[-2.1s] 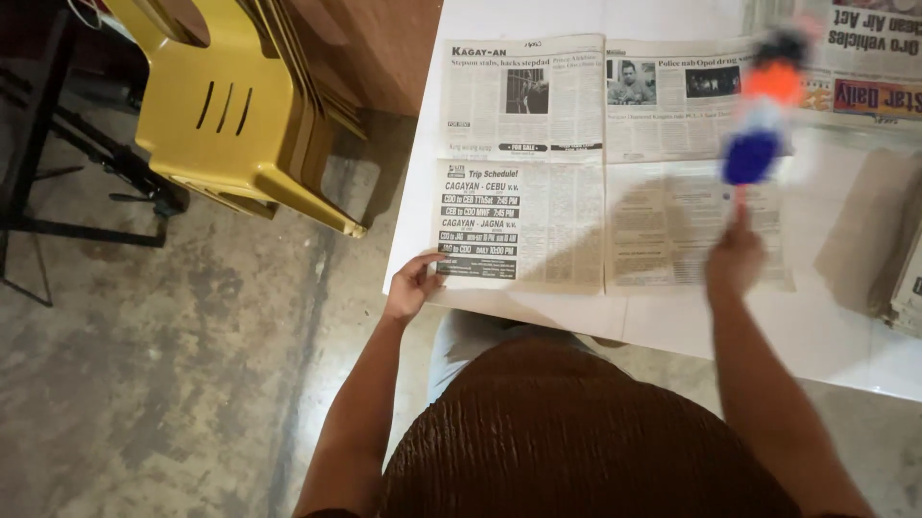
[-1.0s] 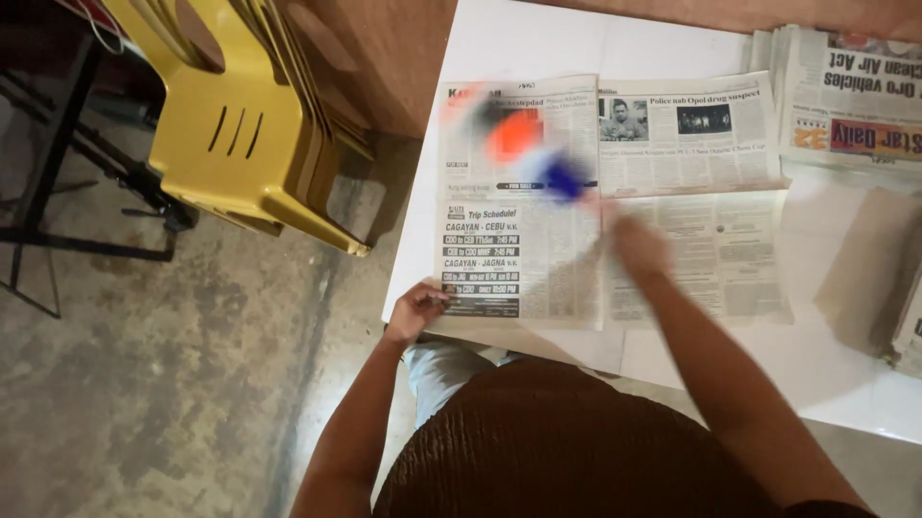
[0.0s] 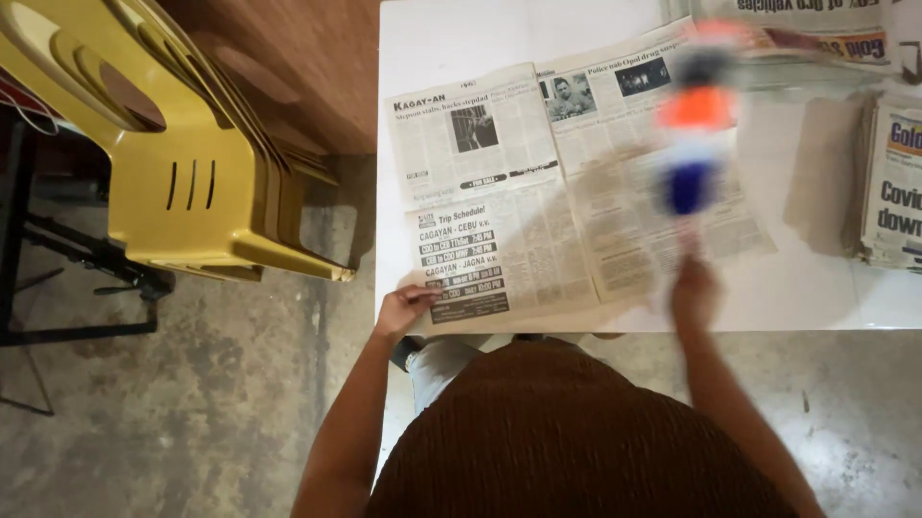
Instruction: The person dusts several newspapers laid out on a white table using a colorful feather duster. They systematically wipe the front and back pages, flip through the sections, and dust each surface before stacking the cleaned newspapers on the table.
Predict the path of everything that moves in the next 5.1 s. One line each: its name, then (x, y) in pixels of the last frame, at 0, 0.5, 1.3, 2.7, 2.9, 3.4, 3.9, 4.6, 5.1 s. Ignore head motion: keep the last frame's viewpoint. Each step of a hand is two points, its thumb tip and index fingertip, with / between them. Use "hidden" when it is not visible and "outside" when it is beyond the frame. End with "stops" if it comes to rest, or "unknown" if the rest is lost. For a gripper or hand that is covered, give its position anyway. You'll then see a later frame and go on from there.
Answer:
colorful feather duster: (694, 147) (650, 121) (705, 95) (645, 64) (662, 75) (681, 57) (864, 125) (834, 120) (478, 259)
newspaper with blue back page and 'Food crisis' headline: (565, 183) (563, 173) (564, 169) (513, 186) (503, 186) (492, 197) (565, 168) stops
left hand: (435, 301)/(439, 291) (434, 294)/(432, 286) (436, 293)/(434, 287) (593, 221)/(560, 179) (568, 216)/(564, 203) (574, 241)/(582, 238) (404, 257)/(407, 248) (429, 306)/(415, 267) (439, 293)/(414, 283)
right hand: (687, 271)/(688, 252) (679, 220)/(675, 210) (717, 198)/(715, 199) (605, 234)/(615, 222) (596, 232)/(632, 249) (602, 214)/(653, 222) (756, 174)/(762, 179) (751, 188)/(760, 208) (579, 297)/(556, 276)

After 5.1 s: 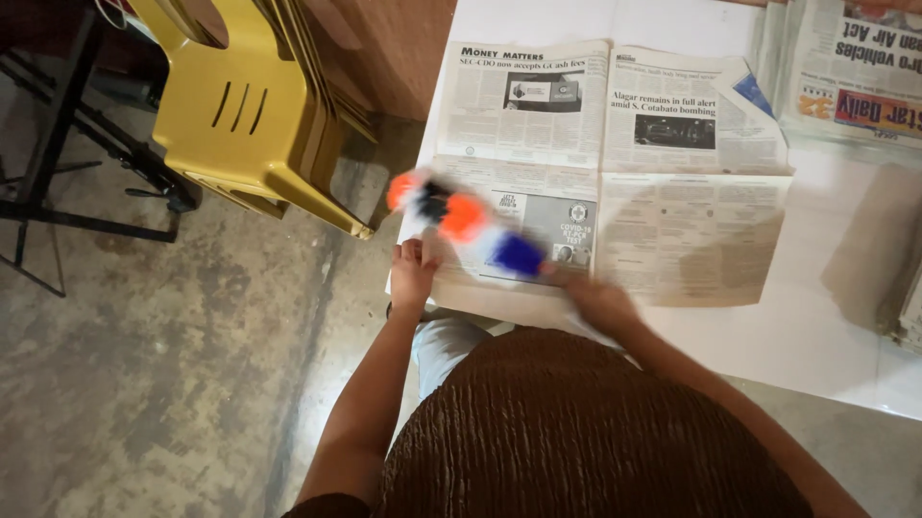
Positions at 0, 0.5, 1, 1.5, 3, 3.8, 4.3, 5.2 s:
colorful feather duster: (490, 236) (647, 113) (688, 80) (536, 118) (624, 183) (879, 170) (890, 40) outside
newspaper with blue back page and 'Food crisis' headline: (601, 173) (601, 170) (595, 181) (594, 177) (552, 167) (552, 158) (618, 172) (621, 166)
left hand: (443, 261)/(421, 245) (440, 267)/(431, 247) (434, 275)/(429, 259) (435, 276)/(428, 261) (457, 255)/(435, 219) (458, 261)/(436, 223) (502, 234)/(494, 193) (471, 228)/(471, 168)
right hand: (579, 298)/(562, 271) (661, 232)/(659, 233) (667, 173)/(670, 150) (595, 210)/(589, 202) (670, 279)/(673, 279) (749, 218)/(774, 220) (760, 176)/(763, 165) (798, 233)/(804, 246)

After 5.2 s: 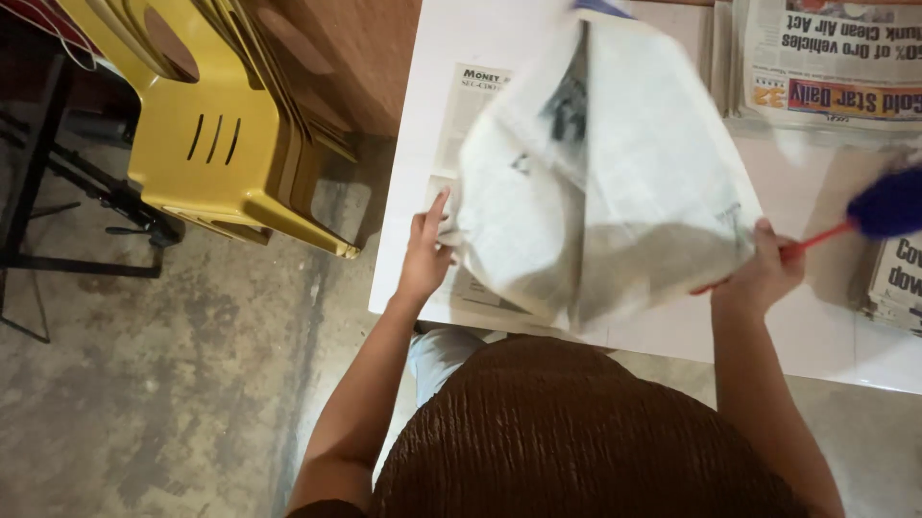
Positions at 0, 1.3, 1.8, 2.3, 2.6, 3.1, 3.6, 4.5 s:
colorful feather duster: (896, 201) (574, 137) (465, 214) (460, 209) (659, 157) (459, 217) (600, 122) (480, 220)
newspaper with blue back page and 'Food crisis' headline: (588, 180) (572, 213) (575, 208) (572, 202) (566, 196) (551, 190) (517, 180) (506, 158)
left hand: (451, 249)/(445, 192) (423, 289)/(400, 266) (412, 284)/(405, 267) (408, 286)/(401, 271) (403, 288)/(398, 281) (452, 281)/(438, 243) (440, 288)/(422, 253) (445, 270)/(424, 241)
right hand: (762, 231)/(769, 243) (629, 222)/(633, 226) (559, 257)/(552, 245) (555, 267)/(549, 255) (679, 252)/(683, 237) (549, 271)/(530, 250) (630, 232)/(629, 227) (563, 283)/(546, 264)

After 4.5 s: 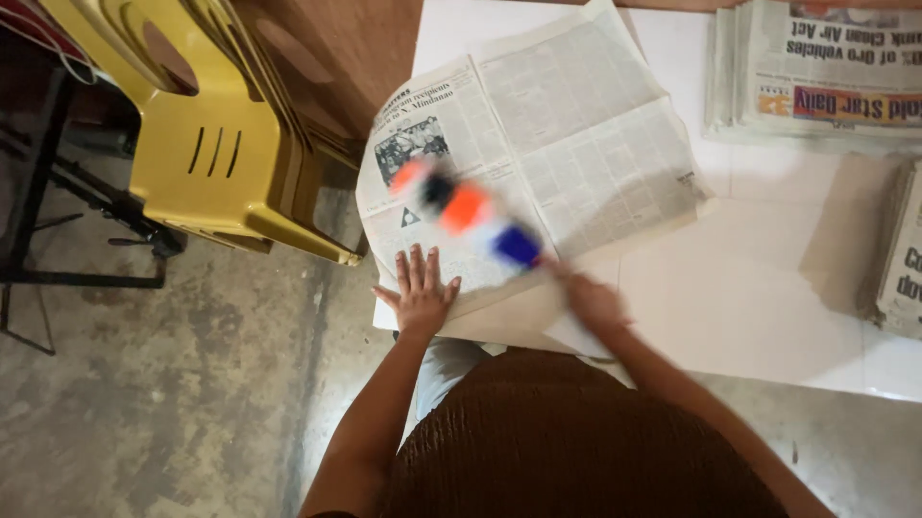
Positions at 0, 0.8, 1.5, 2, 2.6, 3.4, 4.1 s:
colorful feather duster: (488, 226) (626, 170) (779, 102) (455, 142) (706, 138) (647, 109) (628, 109)
newspaper with blue back page and 'Food crisis' headline: (516, 164) (516, 157) (541, 184) (552, 195) (549, 198) (526, 215) (515, 199)
left hand: (455, 278)/(433, 248) (444, 282)/(428, 253) (435, 300)/(430, 270) (449, 263)/(439, 237) (428, 264)/(427, 244) (484, 175)/(469, 153) (495, 104)/(496, 53)
right hand: (573, 289)/(556, 270) (673, 255)/(679, 265) (683, 221)/(695, 222) (499, 267)/(523, 258) (697, 236)/(697, 227) (637, 203)/(627, 210) (615, 190)/(605, 204)

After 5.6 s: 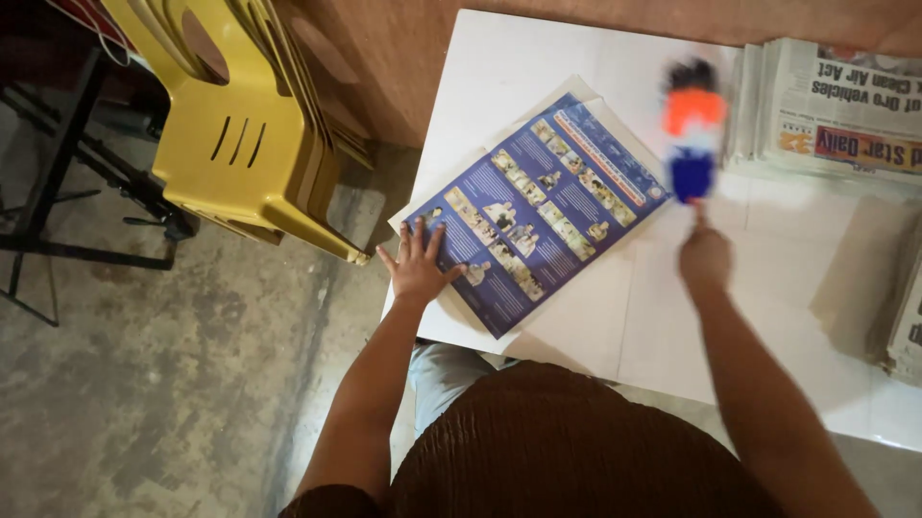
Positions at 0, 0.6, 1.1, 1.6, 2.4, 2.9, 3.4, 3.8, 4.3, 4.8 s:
colorful feather duster: (693, 142) (696, 164) (662, 142) (835, 153) (745, 198) (881, 178) outside outside outside outside
newspaper with blue back page and 'Food crisis' headline: (530, 210) (520, 207) (537, 239) (578, 200) (539, 268) (660, 282) (895, 166) (854, 127) (866, 120) (866, 120)
newspaper with 'Covid-19 cases' headline: (910, 317) (910, 317) (910, 317) (910, 317) (910, 317) (910, 317) (910, 317) (910, 317) (910, 317) (891, 316)
left hand: (464, 270)/(444, 228) (477, 290)/(460, 249) (489, 357)/(515, 328) (634, 183)/(642, 183) (558, 340)/(553, 339) (686, 300)/(707, 246) (910, 118)/outside (862, 233)/(870, 179) (895, 239)/(880, 242) (921, 287)/(891, 270)
right hand: (691, 241)/(690, 219) (697, 257)/(693, 238) (686, 225)/(683, 218) (760, 258)/(789, 231) (679, 299)/(676, 288) (754, 309)/(754, 307) outside outside outside outside

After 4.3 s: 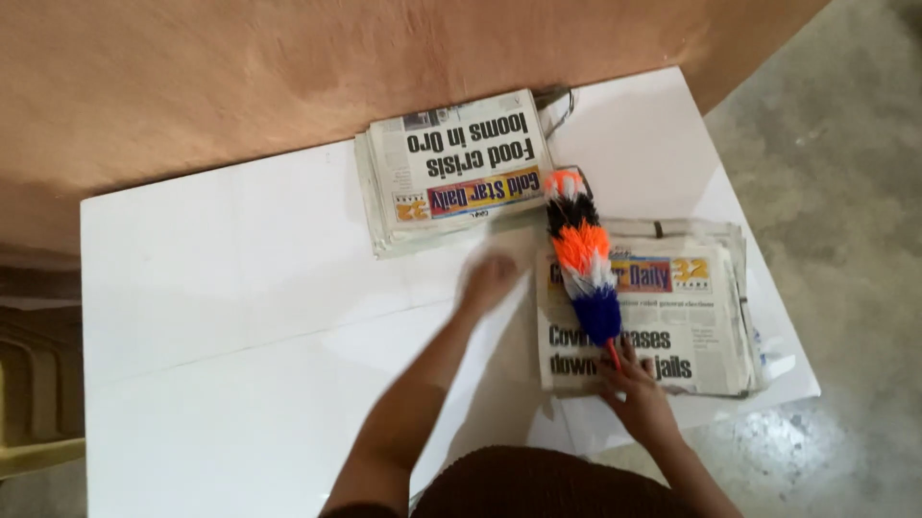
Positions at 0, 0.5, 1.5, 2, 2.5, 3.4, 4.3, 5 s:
colorful feather duster: (589, 278) (548, 269) (282, 271) (275, 261) (268, 251) (325, 269) (191, 460) (213, 344)
newspaper with 'Covid-19 cases' headline: (637, 317) (548, 338) (223, 369) (265, 367) (234, 342) (222, 364) (233, 353) (258, 360)
left hand: (516, 271)/(510, 276) (490, 340)/(483, 322) outside/(3, 471) (29, 486)/(26, 462) (100, 444)/(122, 452) (154, 486)/(151, 466) outside/(211, 494) (235, 516)/(232, 485)
right hand: (595, 391)/(594, 366) (526, 406)/(530, 396) (292, 374)/(294, 373) (283, 332)/(267, 341) (279, 293)/(267, 285) (359, 348)/(369, 348) (287, 450)/(275, 443) (310, 379)/(306, 369)

